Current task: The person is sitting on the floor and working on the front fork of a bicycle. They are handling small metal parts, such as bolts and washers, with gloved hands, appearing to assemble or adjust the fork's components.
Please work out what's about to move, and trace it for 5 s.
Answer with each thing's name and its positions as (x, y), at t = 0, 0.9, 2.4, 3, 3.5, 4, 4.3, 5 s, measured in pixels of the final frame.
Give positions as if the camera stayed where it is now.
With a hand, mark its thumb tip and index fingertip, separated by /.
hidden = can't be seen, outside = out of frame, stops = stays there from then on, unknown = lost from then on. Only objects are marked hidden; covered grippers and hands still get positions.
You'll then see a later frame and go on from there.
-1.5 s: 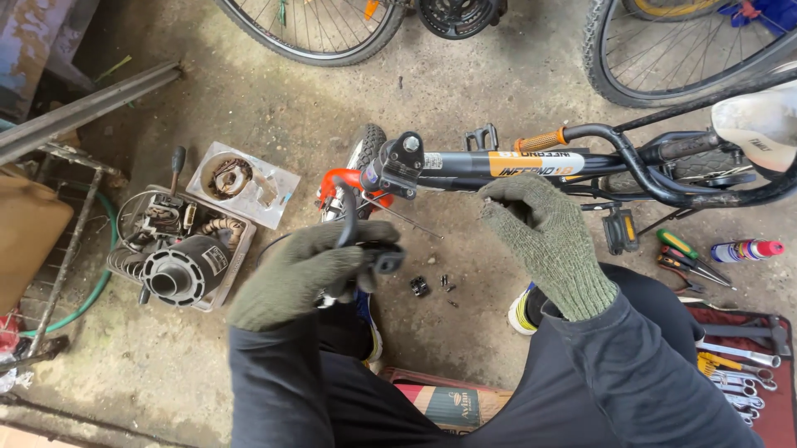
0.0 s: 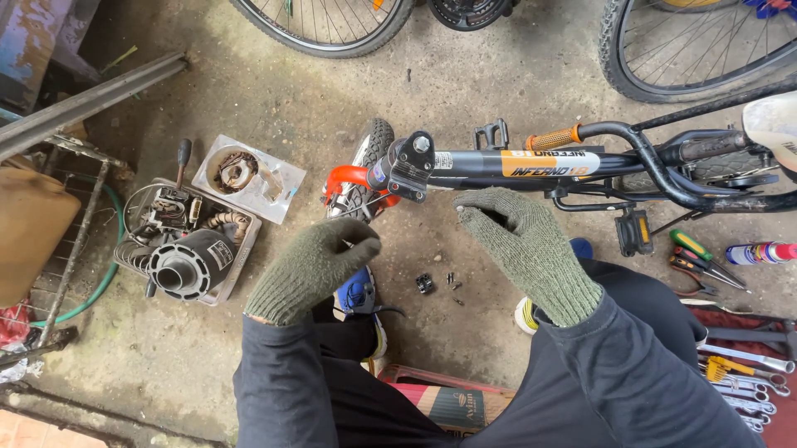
dark metal bolt: (461, 210) (465, 222) (532, 170) (528, 175) (528, 181) (521, 176) (525, 165) (522, 162)
small silver nut: hidden (461, 220) (510, 173) (515, 182) (517, 187) (511, 182) (503, 176) (506, 161)
left hand: (370, 245)/(371, 239) (470, 229)/(466, 193) (504, 175)/(522, 181) (506, 187)/(528, 186) (507, 196)/(524, 185) (505, 190)/(526, 186) (498, 180)/(519, 185) (493, 176)/(500, 155)
right hand: (465, 212)/(460, 205) (484, 222)/(473, 208) (552, 167)/(661, 55) (550, 157)/(623, 75) (546, 166)/(563, 107) (525, 177)/(593, 118) (545, 173)/(528, 140) (540, 177)/(537, 155)

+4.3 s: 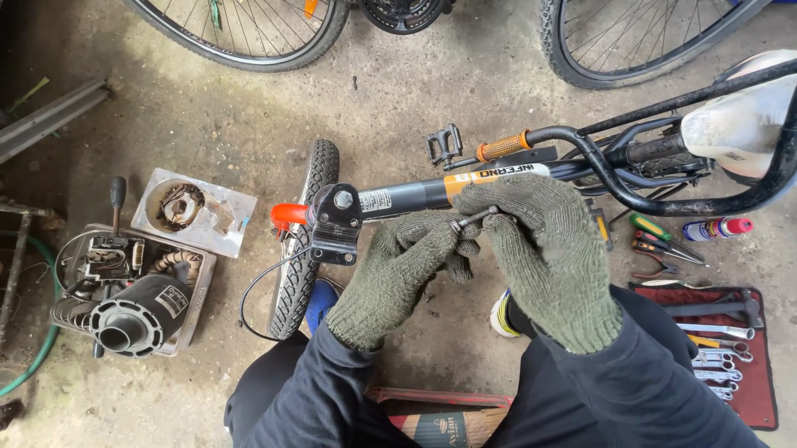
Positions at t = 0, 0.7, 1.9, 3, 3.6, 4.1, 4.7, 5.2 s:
small silver nut: (456, 227) (457, 210) (465, 224) (458, 212) (458, 212) (458, 214) (454, 207) (453, 220)
left hand: (450, 235)/(473, 232) (445, 229)/(450, 202) (440, 226)/(457, 211) (449, 230)/(457, 199) (454, 239)/(456, 197) (449, 226)/(456, 200) (452, 225)/(453, 195) (451, 229)/(466, 209)
right hand: (497, 229)/(474, 198) (493, 226)/(487, 204) (501, 242)/(493, 230) (494, 221)/(489, 199) (493, 238)/(486, 206) (492, 231)/(489, 206) (482, 236)/(479, 214) (497, 230)/(481, 211)

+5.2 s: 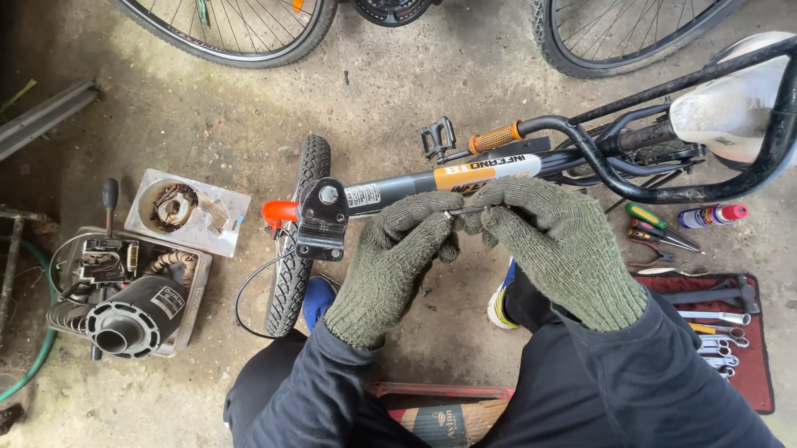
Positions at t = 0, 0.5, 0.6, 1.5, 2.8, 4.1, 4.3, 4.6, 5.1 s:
left hand: (445, 225)/(460, 204) (440, 219)/(444, 197) (443, 217)/(448, 199) (449, 225)/(445, 195) (453, 211)/(447, 191) (455, 218)/(445, 192) (459, 216)/(449, 192) (460, 219)/(451, 193) (464, 222)/(454, 198)
right hand: (492, 224)/(476, 205) (485, 222)/(479, 202) (483, 218)/(485, 194) (488, 217)/(492, 193) (477, 231)/(485, 179) (485, 217)/(488, 196) (484, 224)/(483, 180) (486, 213)/(493, 198) (490, 210)/(481, 198)

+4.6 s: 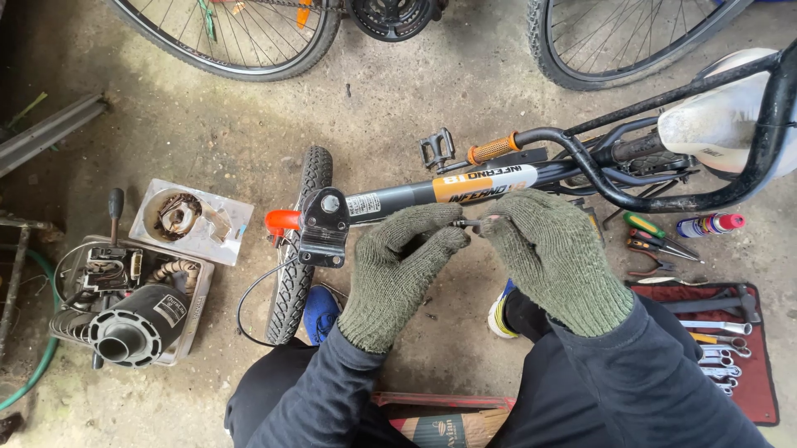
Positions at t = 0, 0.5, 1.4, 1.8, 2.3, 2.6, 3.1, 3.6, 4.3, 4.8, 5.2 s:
dark metal bolt: (471, 223) (473, 223) (474, 223) (473, 223) (473, 225) (469, 229) (472, 231) (469, 232) (467, 229) (459, 228) (455, 228)
left hand: (462, 231)/(453, 206) (465, 234)/(456, 211) (463, 235)/(454, 210) (463, 237)/(454, 213) (461, 235)/(453, 215) (455, 229)/(456, 213) (454, 243)/(460, 223) (473, 243)/(464, 221) (460, 248)/(457, 226) (456, 243)/(453, 227) (452, 247)/(467, 214)
right hand: (487, 225)/(494, 211) (491, 223)/(483, 211) (483, 229)/(479, 209) (486, 230)/(485, 211) (483, 238)/(475, 212) (489, 241)/(481, 223) (482, 240)/(480, 214) (485, 246)/(476, 228) (479, 245)/(473, 211) (475, 245)/(463, 224) (478, 247)/(456, 236)

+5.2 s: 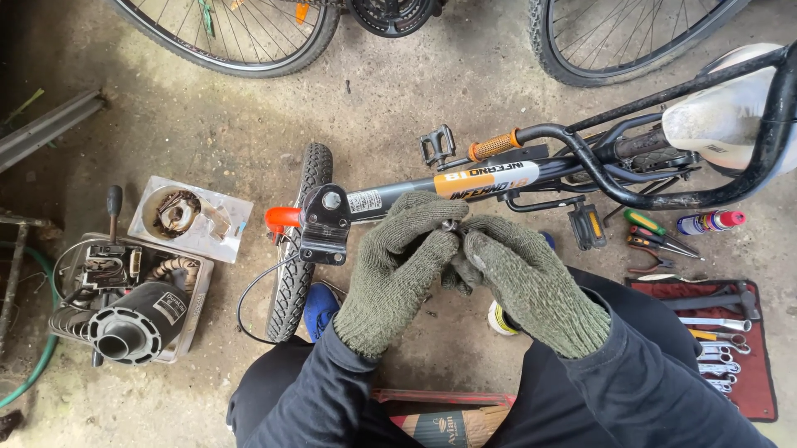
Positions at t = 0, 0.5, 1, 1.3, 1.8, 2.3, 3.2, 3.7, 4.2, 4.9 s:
left hand: (451, 245)/(465, 213) (456, 238)/(476, 210) (454, 256)/(475, 231) (453, 238)/(475, 229) (440, 240)/(453, 187) (448, 238)/(444, 187) (443, 228)/(437, 185) (442, 229)/(439, 186) (442, 227)/(436, 187) (437, 223)/(432, 184)
right hand: (477, 245)/(455, 234) (480, 264)/(469, 240) (479, 261)/(453, 252) (469, 260)/(448, 231) (464, 251)/(455, 236) (464, 254)/(461, 232) (474, 239)/(463, 225) (472, 240)/(456, 255) (475, 246)/(463, 224) (455, 249)/(461, 218)

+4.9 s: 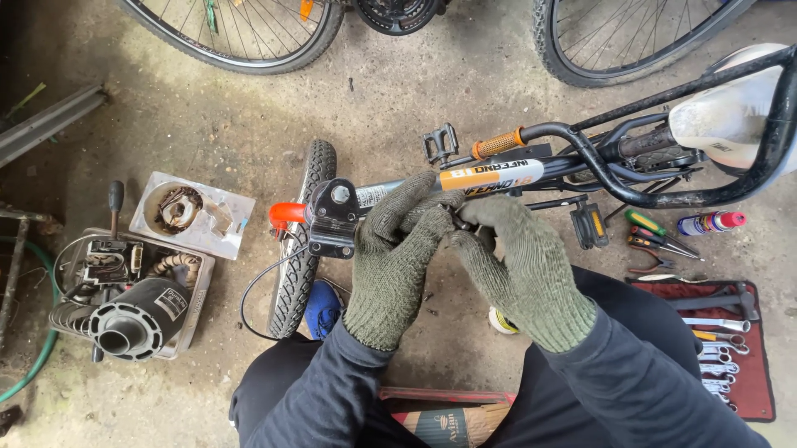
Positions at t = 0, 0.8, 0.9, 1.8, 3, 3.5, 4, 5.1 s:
small silver nut: (447, 209) (448, 213) (450, 215) (448, 214) (447, 215) (446, 213) (446, 214) (461, 228)
left hand: (440, 219)/(435, 180) (451, 230)/(433, 175) (456, 239)/(439, 175) (451, 234)/(434, 176) (451, 233)/(437, 180) (452, 234)/(435, 181) (451, 234)/(440, 178) (452, 243)/(452, 213)
right hand: (458, 245)/(465, 214) (472, 239)/(472, 214) (484, 231)/(471, 218) (480, 232)/(466, 229) (480, 236)/(474, 214) (470, 248)/(480, 213) (486, 228)/(466, 232) (489, 233)/(463, 228)

